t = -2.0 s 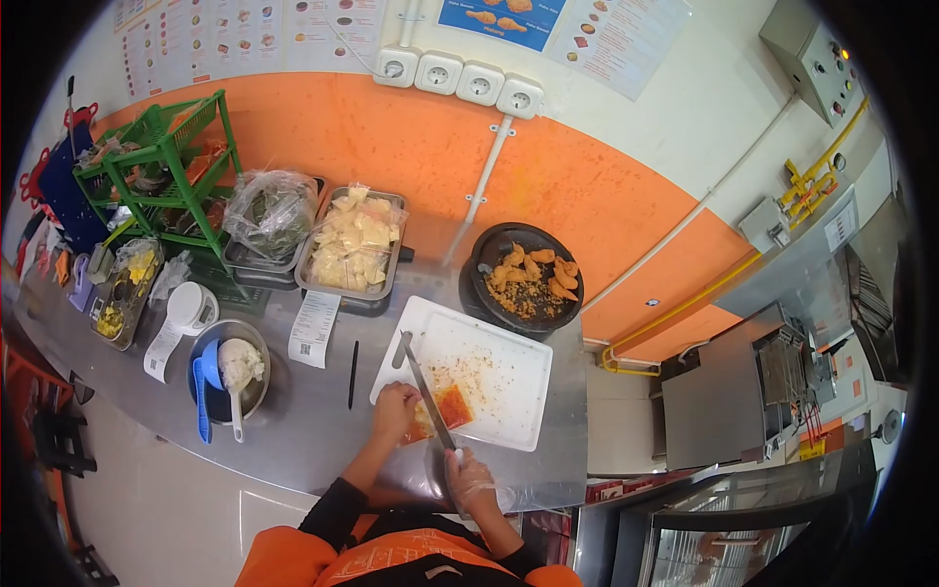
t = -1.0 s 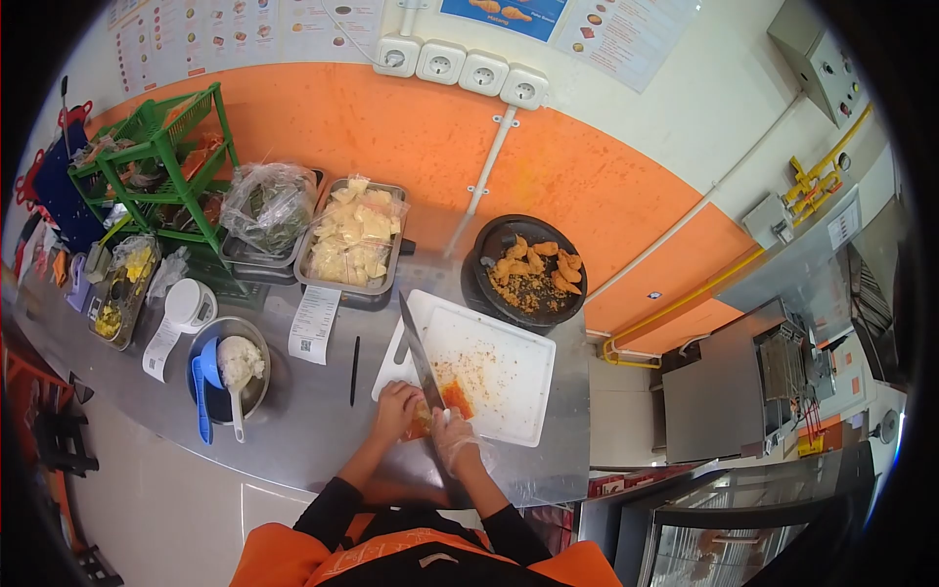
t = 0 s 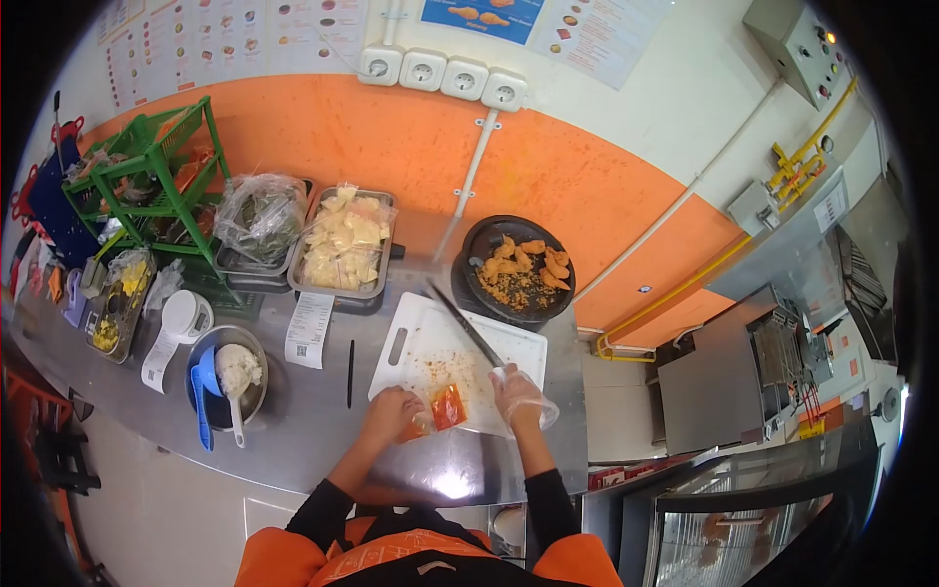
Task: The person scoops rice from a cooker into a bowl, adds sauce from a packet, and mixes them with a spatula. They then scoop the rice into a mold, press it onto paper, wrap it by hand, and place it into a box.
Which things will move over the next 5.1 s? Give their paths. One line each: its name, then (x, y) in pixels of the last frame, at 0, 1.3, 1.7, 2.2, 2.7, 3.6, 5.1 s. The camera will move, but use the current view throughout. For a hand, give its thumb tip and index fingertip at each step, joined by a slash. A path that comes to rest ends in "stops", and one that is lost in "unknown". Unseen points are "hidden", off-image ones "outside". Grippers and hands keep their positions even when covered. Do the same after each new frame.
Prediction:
large kitchen knife with white handle: (480, 345) (481, 355) (481, 355) (481, 355) (481, 355) (481, 355) (542, 406)
clear packet of red-orange sauce: (448, 406) (506, 526) (510, 526) (505, 524) (524, 523) (451, 425) (493, 430)
clear packet of orange sauce: (417, 424) (458, 522) (460, 514) (448, 508) (449, 500) (160, 122) hidden
left hand: (420, 409)/(416, 403) (483, 499)/(478, 511) (490, 488)/(495, 503) (487, 527)/(482, 517) (485, 501)/(484, 498) (142, 107)/(126, 104) (495, 414)/(493, 413)
right hand: (492, 376)/(508, 371) (503, 520)/(493, 506) (511, 514)/(513, 506) (502, 530)/(503, 523) (525, 516)/(515, 504) (467, 428)/(465, 424) (561, 441)/(565, 456)

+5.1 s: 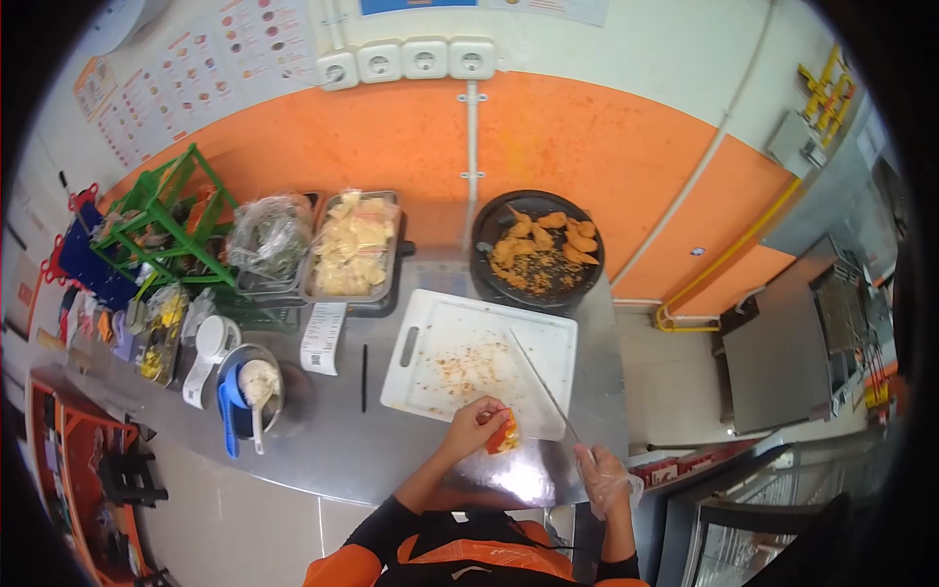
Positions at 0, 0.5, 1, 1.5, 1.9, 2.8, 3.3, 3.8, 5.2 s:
large kitchen knife with white handle: (556, 406) (602, 475) (609, 465) (618, 445) (613, 441) (579, 486) (612, 442) (510, 361) (491, 349)
clear packet of red-orange sauce: (502, 434) (539, 413) (534, 421) (533, 424) (536, 428) (548, 402) (563, 468) (359, 401) (233, 393)
left hand: (506, 415)/(505, 414) (536, 397)/(532, 392) (531, 397)/(524, 399) (533, 408)/(523, 408) (536, 415)/(527, 415) (544, 410)/(532, 411) (547, 451)/(539, 451) (348, 417)/(351, 427) (218, 393)/(233, 405)
right hand: (577, 447)/(588, 461) (619, 510)/(625, 524) (622, 488)/(635, 506) (626, 459)/(636, 459) (624, 467)/(631, 457) (578, 515)/(596, 535) (599, 475)/(610, 495) (515, 397)/(537, 390) (232, 398)/(241, 405)

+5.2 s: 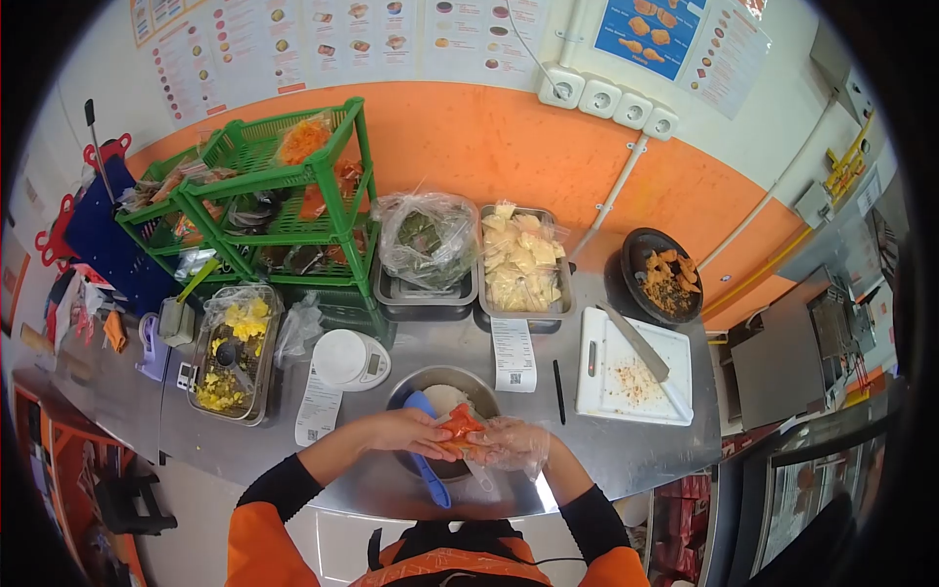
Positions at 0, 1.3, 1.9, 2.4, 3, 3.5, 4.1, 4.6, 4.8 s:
clear packet of red-orange sauce: (462, 430) (461, 426) (470, 418) (475, 416) (461, 412) (466, 411) (459, 408) (466, 411) (486, 417)
steel mixing bowl with rice: (442, 415) (442, 415) (442, 415) (442, 415) (442, 415) (442, 415) (442, 415) (441, 424) (452, 438)
left hand: (450, 434)/(456, 444) (453, 437)/(468, 445) (464, 442)/(471, 449) (462, 467)/(474, 493) (415, 473)/(428, 499) (358, 464)/(367, 472) (384, 456)/(381, 440) (410, 458)/(413, 439) (415, 469)/(421, 452)
right hand: (471, 436)/(464, 442) (460, 427)/(466, 439) (454, 429)/(461, 438) (476, 441)/(479, 444) (464, 430)/(473, 432) (464, 421)/(473, 414) (463, 417)/(470, 417) (470, 418)/(480, 416) (497, 428)/(507, 426)

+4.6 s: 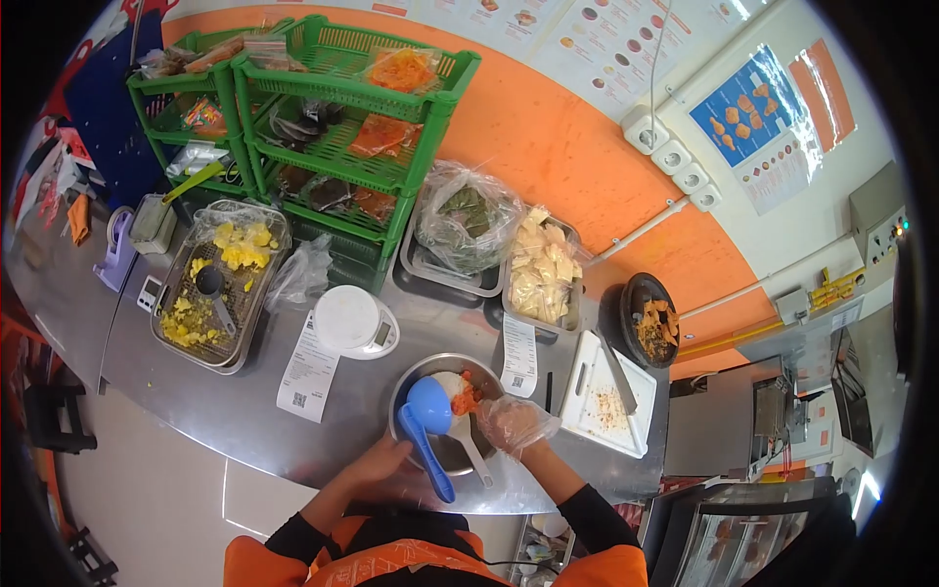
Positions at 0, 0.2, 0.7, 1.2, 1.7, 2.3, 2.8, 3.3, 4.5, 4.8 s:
clear packet of red-orange sauce: (481, 408) (505, 419) outside outside hidden hidden hidden hidden hidden hidden
steel mixing bowl with rice: (448, 414) (456, 431) (573, 571) outside hidden hidden hidden hidden hidden hidden
blue plastic rice mold scoop: (424, 424) (430, 439) (554, 571) outside hidden hidden hidden hidden hidden hidden
white plastic rice spatula: (467, 440) (477, 458) outside hidden hidden hidden hidden hidden hidden hidden
left hand: (413, 445)/(413, 424) (417, 458)/(420, 439) (535, 584)/(540, 572) outside unknown
right hand: (485, 416)/(493, 415) (515, 432)/(523, 431) outside outside unknown

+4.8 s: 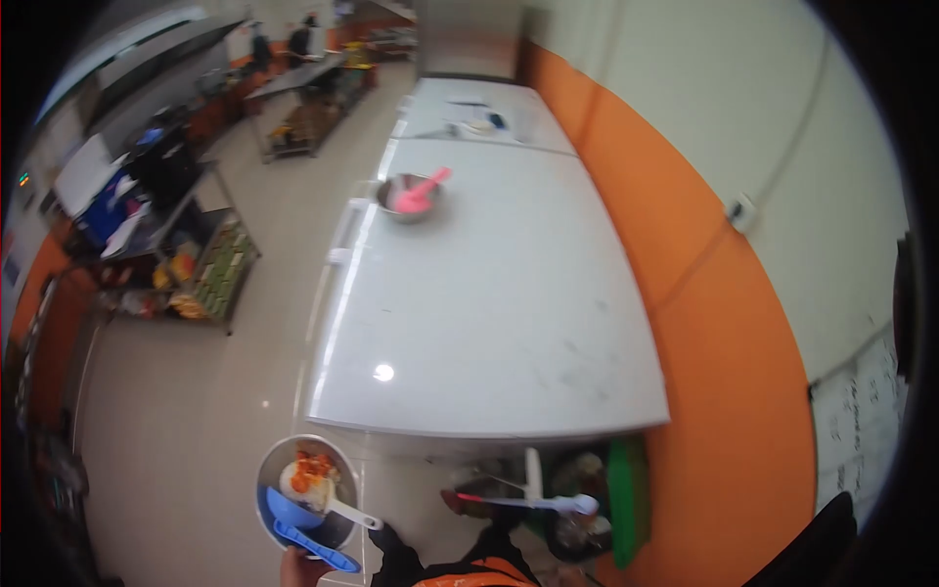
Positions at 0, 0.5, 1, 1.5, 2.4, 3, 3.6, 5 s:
steel mixing bowl with rice: (308, 493) (182, 458) (108, 345) (111, 268) (129, 209) stops
blue plastic rice mold scoop: (301, 525) (187, 485) (112, 369) (111, 280) (133, 215) stops
white plastic rice spatula: (340, 508) (214, 468) (127, 350) (119, 270) (135, 217) stops
left hand: (305, 545)/(318, 535) (183, 496)/(205, 497) (112, 377)/(121, 379) (108, 285)/(114, 290) (128, 226)/(126, 222) stops
right hand: (550, 540)/(546, 536) (367, 418)/(369, 418) (251, 329)/(260, 327) (120, 271)/(123, 266) (136, 215)/(139, 216) (132, 205)/(135, 208) (131, 210)/(135, 212) (133, 214)/(136, 217)

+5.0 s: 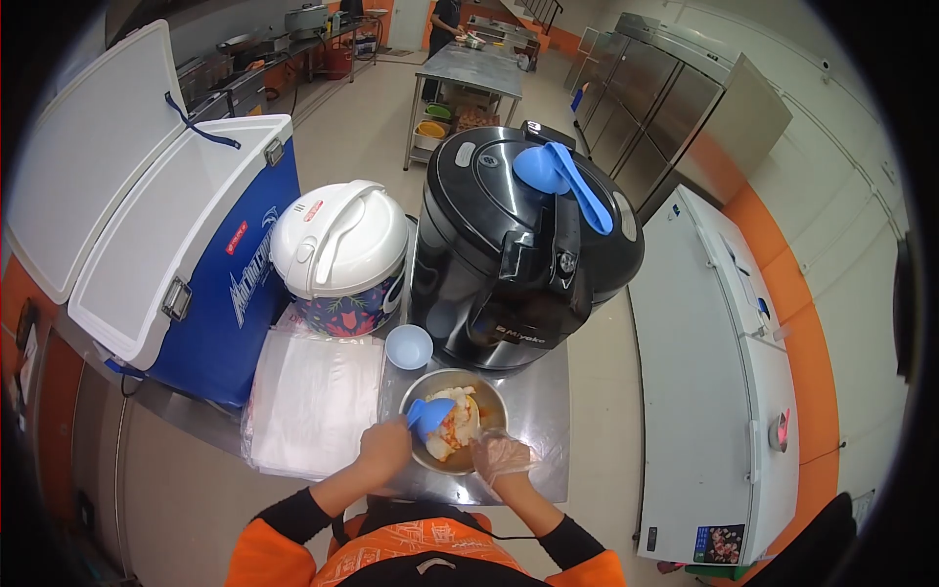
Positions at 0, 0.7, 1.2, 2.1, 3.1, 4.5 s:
blue plastic rice mold scoop: (425, 415) (427, 383) (442, 378) (439, 378) (426, 373) (415, 369)
white plastic rice spatula: (471, 427) (469, 438) (482, 432) (465, 457) (462, 440) (473, 453)
left hand: (406, 435)/(399, 424) (402, 418)/(388, 416) (421, 421)/(410, 418) (419, 414)/(414, 407) (415, 414)/(412, 404) (410, 412)/(408, 400)
right hand: (475, 440)/(487, 447) (471, 450)/(471, 437) (493, 438)/(498, 435) (476, 465)/(478, 459) (472, 455)/(482, 456) (467, 482)/(468, 477)

